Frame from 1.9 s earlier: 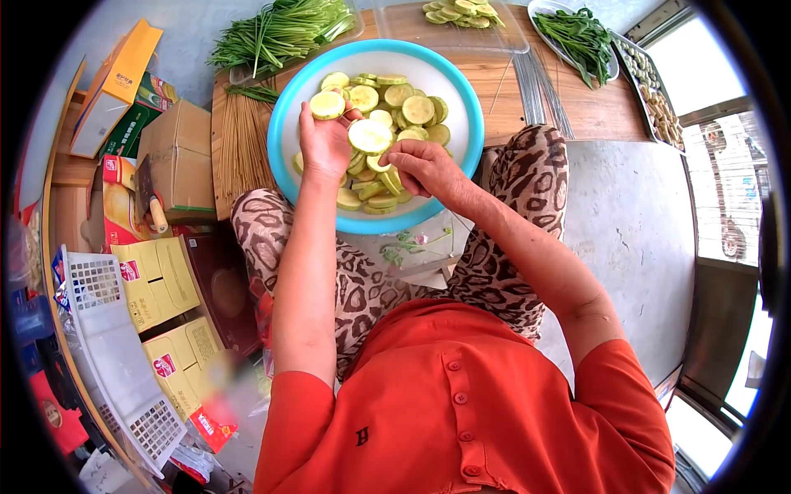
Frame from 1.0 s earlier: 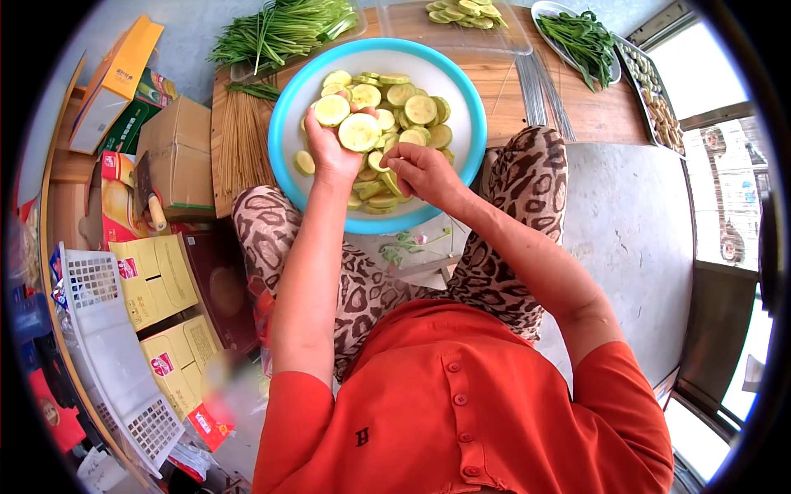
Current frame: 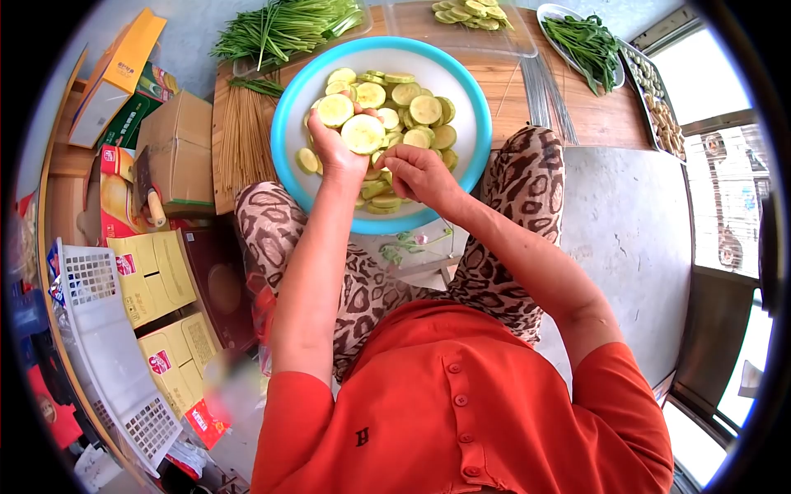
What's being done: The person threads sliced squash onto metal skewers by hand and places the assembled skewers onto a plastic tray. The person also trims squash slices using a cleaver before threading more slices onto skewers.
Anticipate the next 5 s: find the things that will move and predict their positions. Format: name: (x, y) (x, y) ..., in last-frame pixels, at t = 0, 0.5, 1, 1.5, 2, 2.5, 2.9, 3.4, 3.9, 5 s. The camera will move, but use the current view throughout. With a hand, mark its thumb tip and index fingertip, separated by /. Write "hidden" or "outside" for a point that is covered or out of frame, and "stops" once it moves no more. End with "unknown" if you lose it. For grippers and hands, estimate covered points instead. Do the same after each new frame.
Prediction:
metal skewer with squash slices: (362, 133) (366, 135) (356, 132) (349, 115) (436, 23) (433, 10) (427, 11) stops
round squash slice: (335, 110) (339, 111) (325, 112) (321, 101) (420, 9) stops
left hand: (316, 109)/(349, 92) (323, 109)/(353, 94) (309, 107)/(338, 92) (288, 113)/(323, 95) (327, 102)/(351, 96) (355, 88)/(382, 90) (354, 84)/(380, 85) (361, 93)/(383, 94) (370, 102)/(386, 105) (369, 110)/(385, 112)
right hand: (388, 160)/(381, 171) (388, 160)/(381, 170) (387, 158)/(382, 168) (403, 155)/(395, 163) (462, 53)/(451, 61) (443, 27)/(438, 33) (433, 27)/(433, 34) (488, 31)/(486, 36) (548, 125)/(551, 128) (547, 115)/(548, 121)

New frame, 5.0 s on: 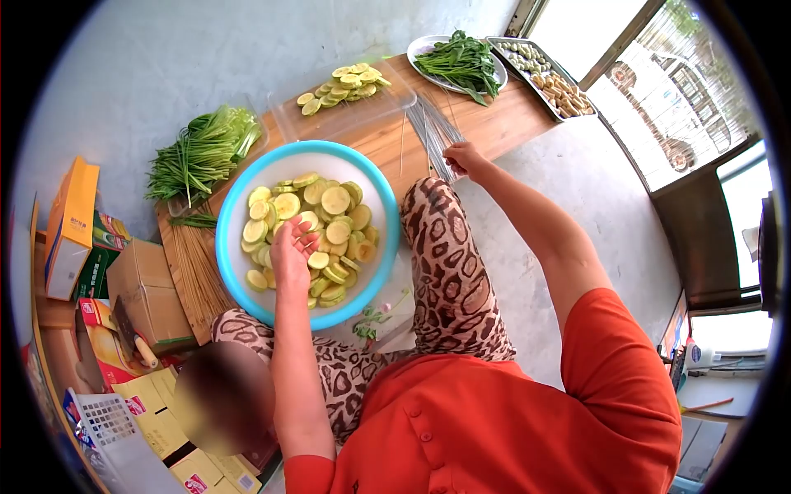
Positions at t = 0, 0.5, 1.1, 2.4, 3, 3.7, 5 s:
thin metal skewer: (442, 146) (347, 240) (323, 227) (307, 249) (300, 250) stops
left hand: (286, 224)/(299, 219) (262, 221)/(276, 211) (260, 227)/(273, 223) (228, 222)/(247, 210) (235, 223)/(257, 206) (233, 224)/(258, 206) (244, 223)/(268, 206)
right hand: (442, 153)/(445, 157) (366, 246)/(366, 247) (329, 215)/(326, 220) (328, 247)/(324, 254) (323, 253)/(319, 260) (325, 256)/(321, 261) (318, 259)/(313, 264)

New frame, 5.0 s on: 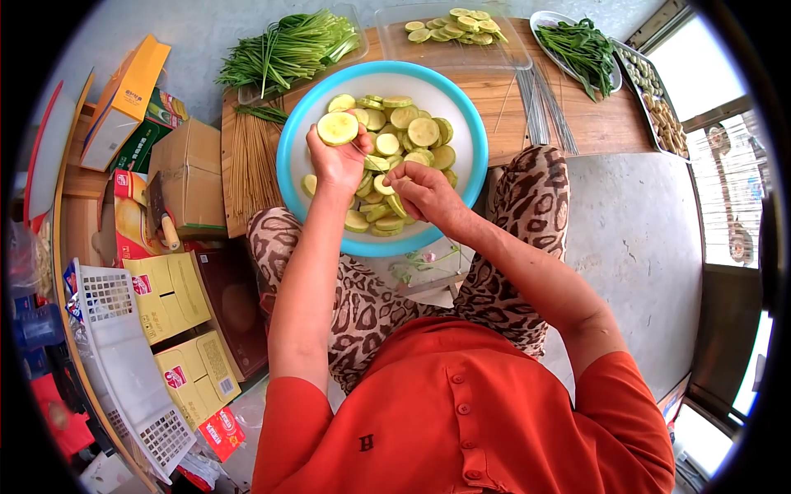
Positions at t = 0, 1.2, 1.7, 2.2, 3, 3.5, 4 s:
thin metal skewer: (373, 169) (389, 143) (439, 120) (442, 123) (398, 166) (391, 174) (390, 177)
large pale squash slice: (337, 127) (379, 124) (436, 101) (438, 104) (387, 146) (379, 157) (379, 159)
left hand: (323, 122)/(355, 112) (327, 120)/(367, 113) (308, 124)/(315, 120) (379, 170)/(373, 156) (310, 129)/(333, 123) (320, 127)/(332, 128) (321, 126)/(330, 125)
right hand: (395, 182)/(387, 186) (397, 148)/(390, 154) (450, 127)/(440, 131) (454, 131)/(444, 134) (412, 169)/(406, 175) (404, 180)/(401, 184) (403, 184)/(401, 187)

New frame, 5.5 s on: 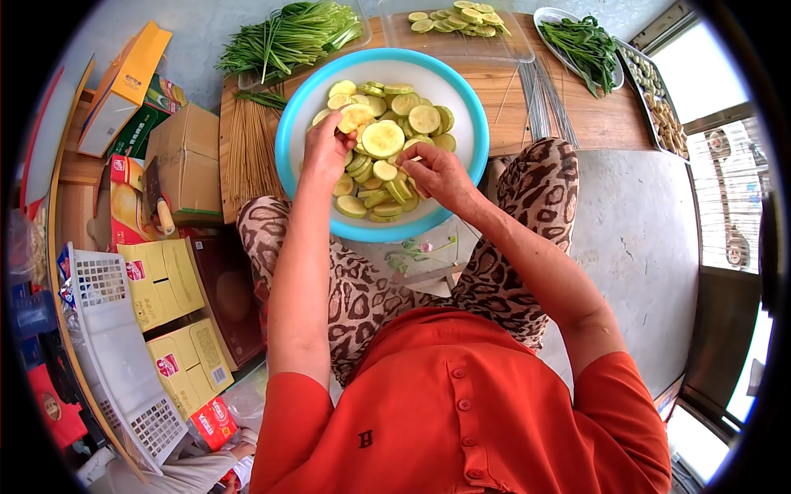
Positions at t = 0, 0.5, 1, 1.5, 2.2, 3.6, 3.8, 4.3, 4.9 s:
thin metal skewer: (394, 157) (389, 162) (389, 162) (389, 158) (389, 153) (382, 149) (382, 148) (375, 154) (398, 142)
large pale squash slice: (383, 138) (378, 145) (377, 147) (378, 141) (380, 135) (369, 129) (369, 127) (360, 135) (384, 121)
blemished yellowish squash slice: (353, 117) (340, 113) (341, 113) (349, 113) (361, 111) (348, 105) (347, 104) (327, 103) (319, 102)
left hand: (337, 111)/(348, 111) (324, 113)/(333, 109) (324, 113)/(333, 109) (334, 112)/(340, 107) (346, 112)/(350, 104) (344, 109)/(340, 100) (352, 109)/(343, 95) (315, 110)/(322, 108) (312, 109)/(323, 101)

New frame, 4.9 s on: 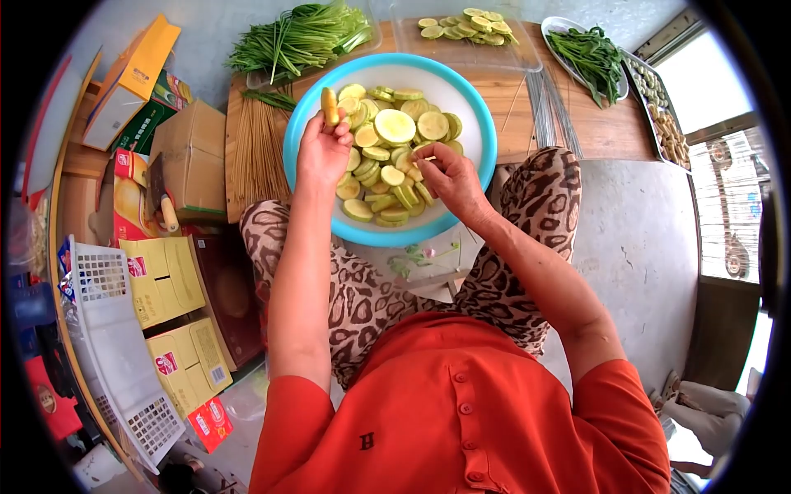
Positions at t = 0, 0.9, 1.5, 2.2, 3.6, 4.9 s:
large pale squash slice: (394, 126) (398, 144) stops
blemished yellowish squash slice: (330, 105) (323, 130) (167, 218) (152, 204) (335, 186) (364, 184)
cleaver with wooden handle: (157, 185) (157, 185) (157, 185) (157, 185) (407, 133) (364, 209)
left hand: (322, 111)/(333, 104) (311, 142)/(309, 130) (164, 226)/(160, 223) (149, 215)/(149, 209) (329, 201)/(334, 190) (342, 215)/(349, 204)
right hand: (422, 163)/(418, 163) (417, 180)/(420, 170) (423, 171)/(422, 159) (444, 154)/(441, 146) (443, 194)/(434, 177) (436, 221)/(411, 197)

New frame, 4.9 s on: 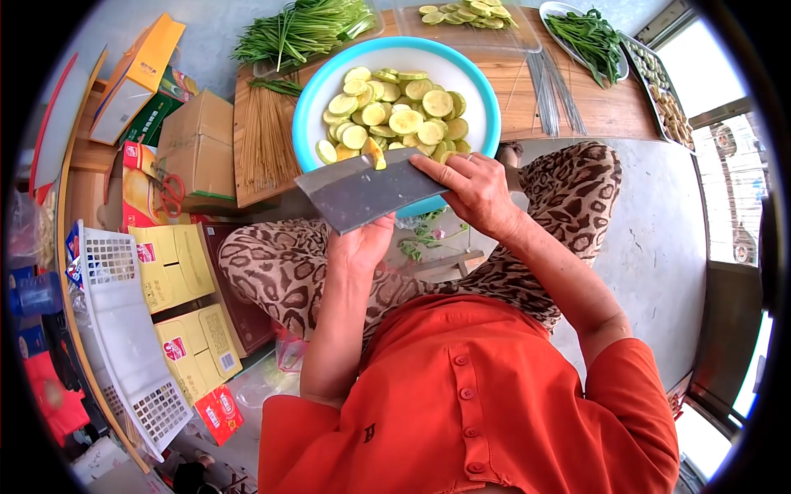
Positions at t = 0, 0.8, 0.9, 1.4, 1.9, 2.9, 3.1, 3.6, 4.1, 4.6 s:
blemished yellowish squash slice: (373, 153) (366, 160) (375, 154) (390, 152) stops
cleaver with wooden handle: (373, 190) (411, 134) (414, 137) (389, 180) (427, 113) (506, 82) (471, 65) (233, 77) (165, 168) (167, 173)
thin squash trimming: hidden (424, 122) (426, 124) (415, 162) (404, 198) hidden hidden hidden hidden hidden
left hand: (353, 180)/(360, 170) (355, 172)/(359, 154) (364, 160)/(362, 146) (333, 163)/(379, 155) (386, 182)/(407, 177) (465, 236)/(469, 233) (472, 215)/(464, 194) (274, 166)/(278, 169) (180, 168)/(185, 178) (186, 183)/(195, 189)
right hand: (446, 185)/(420, 159) (481, 157)/(460, 124) (483, 158)/(462, 126) (456, 208)/(435, 183) (475, 179)/(474, 188) (509, 129)/(509, 137) (472, 123)/(460, 127) (356, 152)/(342, 125) (458, 146)/(454, 134) (429, 146)/(427, 143)

